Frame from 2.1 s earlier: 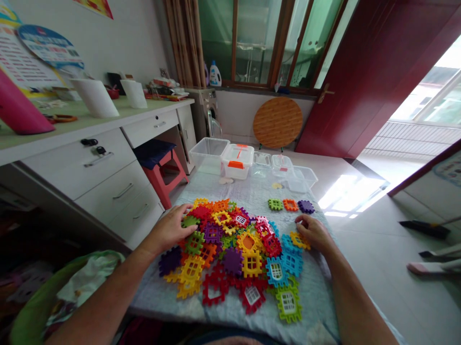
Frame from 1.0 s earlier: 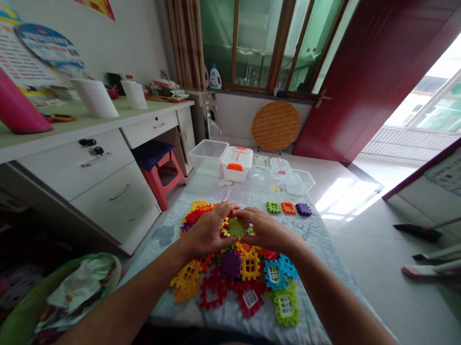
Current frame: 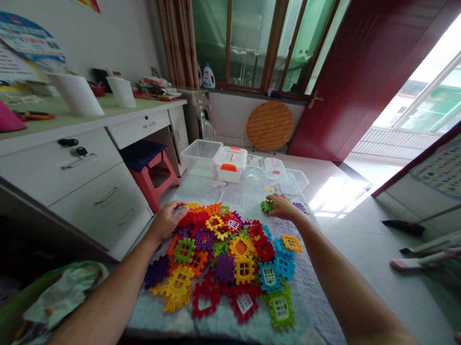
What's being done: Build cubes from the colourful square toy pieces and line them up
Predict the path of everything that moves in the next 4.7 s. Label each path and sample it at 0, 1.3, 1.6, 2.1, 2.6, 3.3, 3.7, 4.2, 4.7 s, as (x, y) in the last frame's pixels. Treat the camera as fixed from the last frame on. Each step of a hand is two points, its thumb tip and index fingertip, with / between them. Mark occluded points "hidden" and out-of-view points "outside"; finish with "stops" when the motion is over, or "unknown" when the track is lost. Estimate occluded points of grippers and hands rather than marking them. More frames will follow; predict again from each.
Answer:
red square piece: (264, 249) (264, 249) (264, 249) (265, 234) (260, 229) (255, 203) (252, 207) stops
right hand: (270, 214)/(266, 200) (265, 232)/(264, 229) (270, 223)/(268, 220) (264, 239)/(266, 225) (257, 237)/(259, 225) (256, 210)/(252, 194) (255, 203)/(252, 189) (251, 213)/(246, 198) (251, 213)/(249, 204)

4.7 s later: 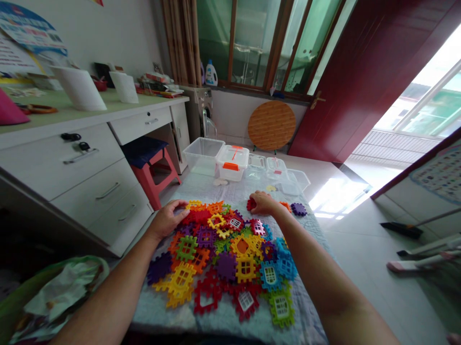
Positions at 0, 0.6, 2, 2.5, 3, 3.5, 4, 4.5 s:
orange square frame piece: (215, 207) (215, 207) (213, 208) (218, 237) (219, 238) (217, 237) (250, 226) (256, 224)
orange square window piece: hidden hidden hidden hidden hidden hidden (195, 210) (206, 210)
left hand: (190, 211)/(188, 206) (190, 211)/(188, 206) (190, 207)/(192, 206) (190, 209)/(191, 211) (192, 214)/(191, 213) (189, 210)/(187, 212) (193, 212)/(192, 211) (211, 212)/(212, 211)
right hand: (252, 212)/(250, 204) (243, 209)/(238, 198) (215, 211)/(209, 208) (232, 245)/(219, 231) (221, 250)/(218, 230) (222, 249)/(216, 223) (253, 236)/(244, 213) (257, 234)/(251, 217)

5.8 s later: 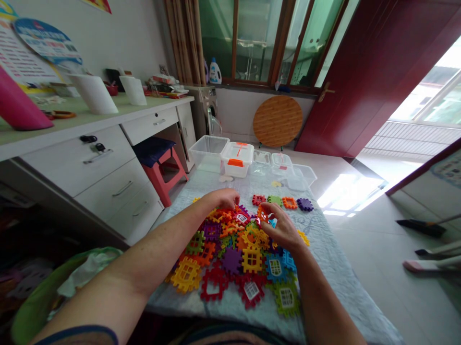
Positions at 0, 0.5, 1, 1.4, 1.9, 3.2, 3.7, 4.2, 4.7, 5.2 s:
orange square frame piece: (264, 214) (264, 214) (264, 214) (266, 212) (258, 224) (294, 192) (288, 201) stops
orange square window piece: (234, 208) (234, 208) (239, 198) hidden hidden hidden hidden hidden hidden hidden
yellow piece with white window: (303, 238) (303, 238) (303, 238) (303, 238) (303, 238) (303, 238) (303, 238) (303, 238) (303, 238) (300, 227)
left hand: (231, 210)/(237, 209) (232, 210)/(234, 209) (239, 196)/(239, 193) (248, 216)/(250, 217) (201, 203)/(198, 202) (195, 203)/(196, 203) stops
right hand: (264, 223)/(260, 208) (264, 223)/(260, 208) (263, 223)/(260, 207) (266, 220)/(263, 205) (256, 233)/(251, 218) (292, 200)/(287, 183) (289, 207)/(282, 193) (290, 208)/(282, 192) (305, 245)/(293, 227) (303, 229)/(298, 228)

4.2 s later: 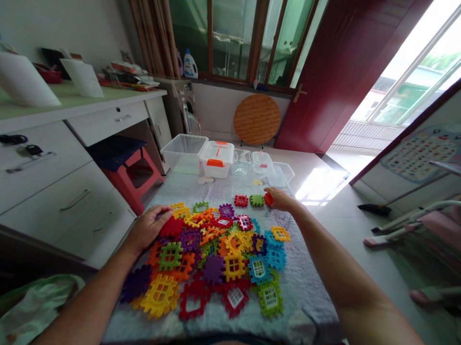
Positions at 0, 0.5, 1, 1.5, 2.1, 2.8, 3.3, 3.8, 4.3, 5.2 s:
purple square window piece: (226, 210) (226, 210) (226, 210) (226, 210) (226, 210) (225, 209) (224, 199) (226, 206) (235, 196) (223, 202)
right hand: (272, 205)/(263, 191) (286, 241)/(275, 225) (284, 225)/(279, 225) (280, 217)/(269, 210) (241, 207)/(235, 192) (230, 211)/(221, 205) (228, 200)/(224, 200) (227, 216)/(224, 202) (236, 204)/(232, 190) (222, 202)/(221, 191)

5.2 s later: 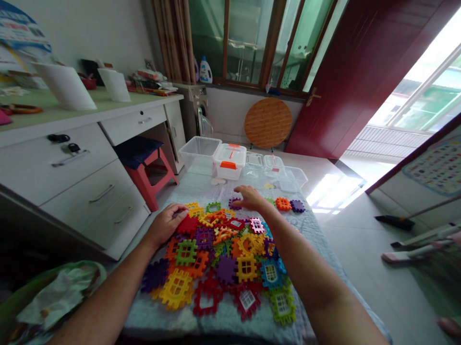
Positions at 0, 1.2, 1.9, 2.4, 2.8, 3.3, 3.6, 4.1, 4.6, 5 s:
yellow square window piece: (193, 208) (193, 208) (195, 207) (195, 200) (194, 203) (195, 203) (197, 203) (220, 190) (210, 195) (223, 198)
left hand: (187, 212)/(188, 211) (186, 211)/(188, 211) (194, 213)/(193, 205) (195, 201)/(191, 197) (192, 213)/(193, 202) (192, 212)/(194, 200) (194, 211)/(194, 204) (218, 199)/(221, 190) (204, 203)/(210, 195) (218, 208)/(224, 197)
right hand: (234, 203)/(234, 192) (246, 204)/(243, 195) (300, 221)/(298, 217) (297, 224)/(294, 221) stops

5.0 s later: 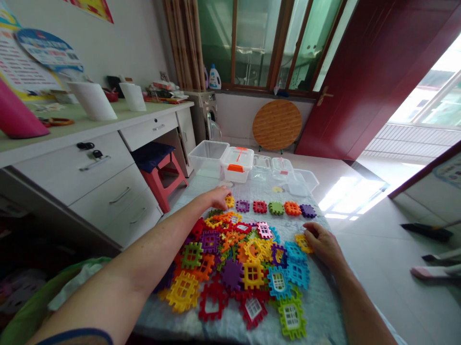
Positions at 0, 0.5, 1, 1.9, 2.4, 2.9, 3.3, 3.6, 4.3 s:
green square frame piece: hidden hidden hidden (214, 208) (216, 209) (234, 233) (230, 230) (230, 229) (273, 201)
left hand: (225, 211)/(231, 200) (224, 210)/(230, 202) (225, 210)/(230, 198) (209, 215)/(212, 212) (215, 211)/(217, 209) (223, 243)/(227, 248) (195, 217)/(194, 215) (198, 210)/(200, 211) (198, 210)/(200, 213)
right hand: (306, 231)/(303, 228) (306, 232)/(303, 227) (306, 231)/(303, 227) (305, 231)/(303, 228) (305, 231)/(303, 228) (305, 232)/(302, 228) (289, 224)/(285, 219) (226, 235)/(234, 218) (272, 209)/(268, 197)

